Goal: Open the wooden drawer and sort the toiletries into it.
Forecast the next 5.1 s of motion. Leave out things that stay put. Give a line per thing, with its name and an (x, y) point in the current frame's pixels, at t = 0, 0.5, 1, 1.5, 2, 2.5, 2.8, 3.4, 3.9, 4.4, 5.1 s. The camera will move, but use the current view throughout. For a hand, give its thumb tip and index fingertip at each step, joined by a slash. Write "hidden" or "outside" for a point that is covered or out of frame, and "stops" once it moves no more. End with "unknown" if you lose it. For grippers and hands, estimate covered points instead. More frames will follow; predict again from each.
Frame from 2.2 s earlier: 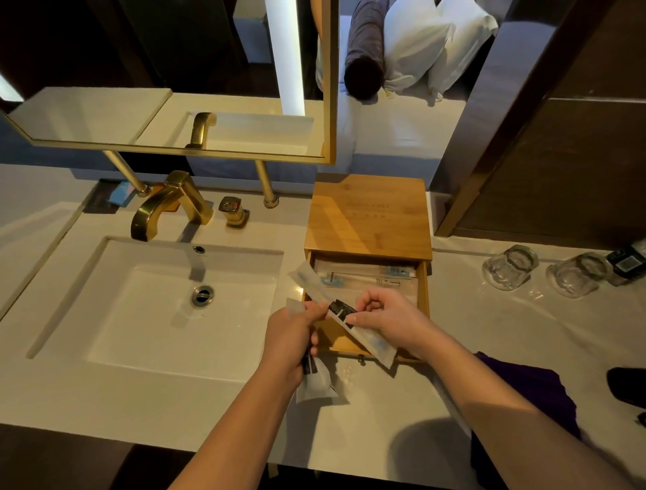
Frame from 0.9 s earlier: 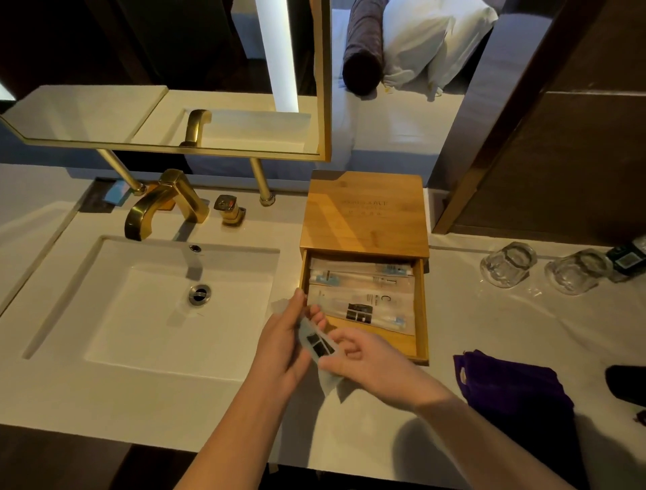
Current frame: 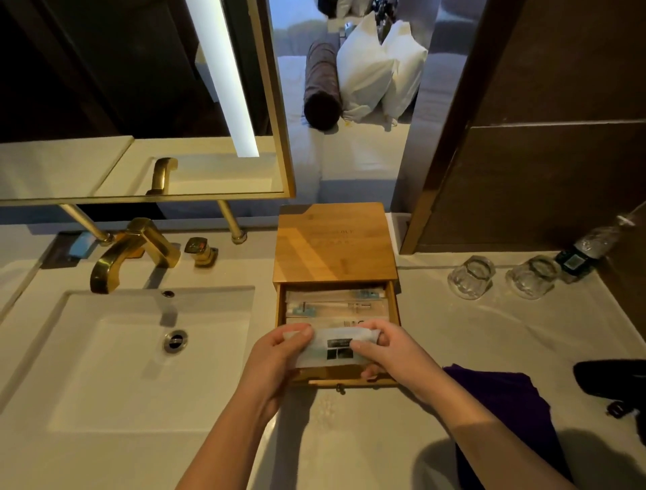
short white toiletry packet: (335, 347) (330, 351) (324, 358) (317, 369) (316, 369) (312, 349) stops
left hand: (314, 332)/(314, 328) (302, 344)/(307, 353) (287, 347)/(281, 348) (287, 360)/(278, 364) (293, 364)/(282, 365) (307, 298)/(292, 263) (312, 285)/(295, 255) (317, 285)/(300, 251) (318, 291)/(297, 254) (297, 283)/(299, 262) (295, 289)/(291, 260)
right hand: (353, 344)/(350, 329) (356, 339)/(356, 323) (350, 349)/(356, 336) (345, 362)/(348, 354) (342, 359)/(348, 350) (338, 419)/(341, 404) (333, 411)/(328, 394) (333, 402)/(333, 388) (334, 395)/(340, 388) (333, 403)/(335, 392) (327, 386)/(329, 388)

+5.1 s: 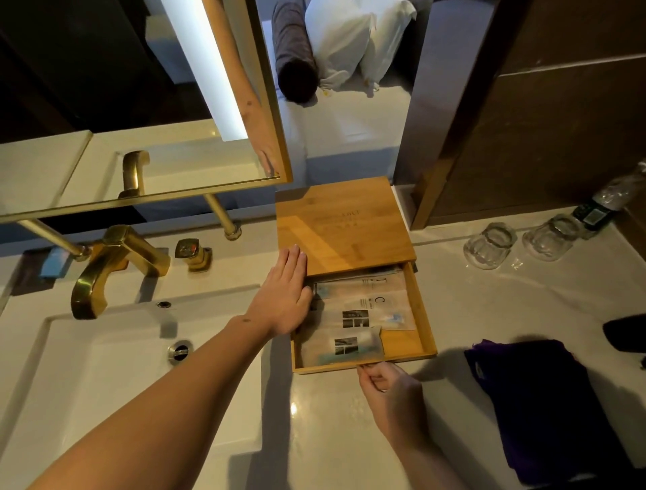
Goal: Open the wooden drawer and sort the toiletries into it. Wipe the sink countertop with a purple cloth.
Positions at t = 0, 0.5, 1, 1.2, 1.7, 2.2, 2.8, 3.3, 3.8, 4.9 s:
wooden drawer: (360, 318) (360, 318) (360, 318) (360, 318) (360, 318) (360, 318) (358, 290) (354, 279) (354, 273) (352, 272)
left hand: (308, 282)/(298, 249) (307, 284)/(297, 251) (307, 282)/(296, 249) (310, 284)/(297, 249) (313, 282)/(300, 249) (313, 285)/(299, 249) (329, 293)/(302, 248) (330, 314)/(301, 250) (326, 319)/(299, 248) (311, 468)/(290, 426)
right hand: (356, 379)/(360, 381) (358, 376)/(359, 374) (349, 368)/(350, 367) (354, 363)/(355, 362) (356, 356)/(357, 356) (354, 350)/(357, 355) (352, 314)/(354, 319) (348, 288)/(349, 294) (346, 282)/(347, 286) (485, 410)/(506, 359)

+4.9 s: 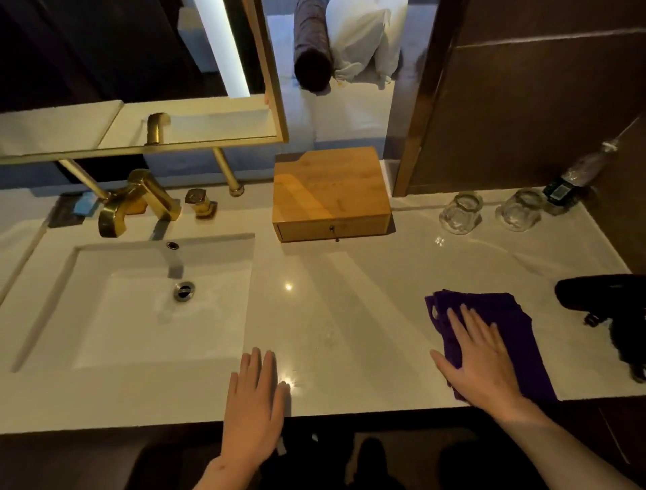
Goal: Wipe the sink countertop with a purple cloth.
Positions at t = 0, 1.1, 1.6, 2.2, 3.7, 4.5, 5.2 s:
purple cloth: (491, 346) (390, 319) (312, 347) (390, 323) (300, 356) (387, 363) (480, 349)
left hand: (280, 380)/(266, 350) (255, 402)/(241, 369) (244, 399)/(237, 368) (244, 400)/(237, 369) (218, 418)/(196, 396) (294, 402)/(277, 367) (323, 404)/(302, 373)
right hand: (433, 348)/(456, 308) (371, 298)/(368, 282) (285, 356)/(272, 340) (351, 314)/(360, 290) (267, 375)/(261, 349) (351, 369)/(354, 337) (442, 343)/(444, 314)

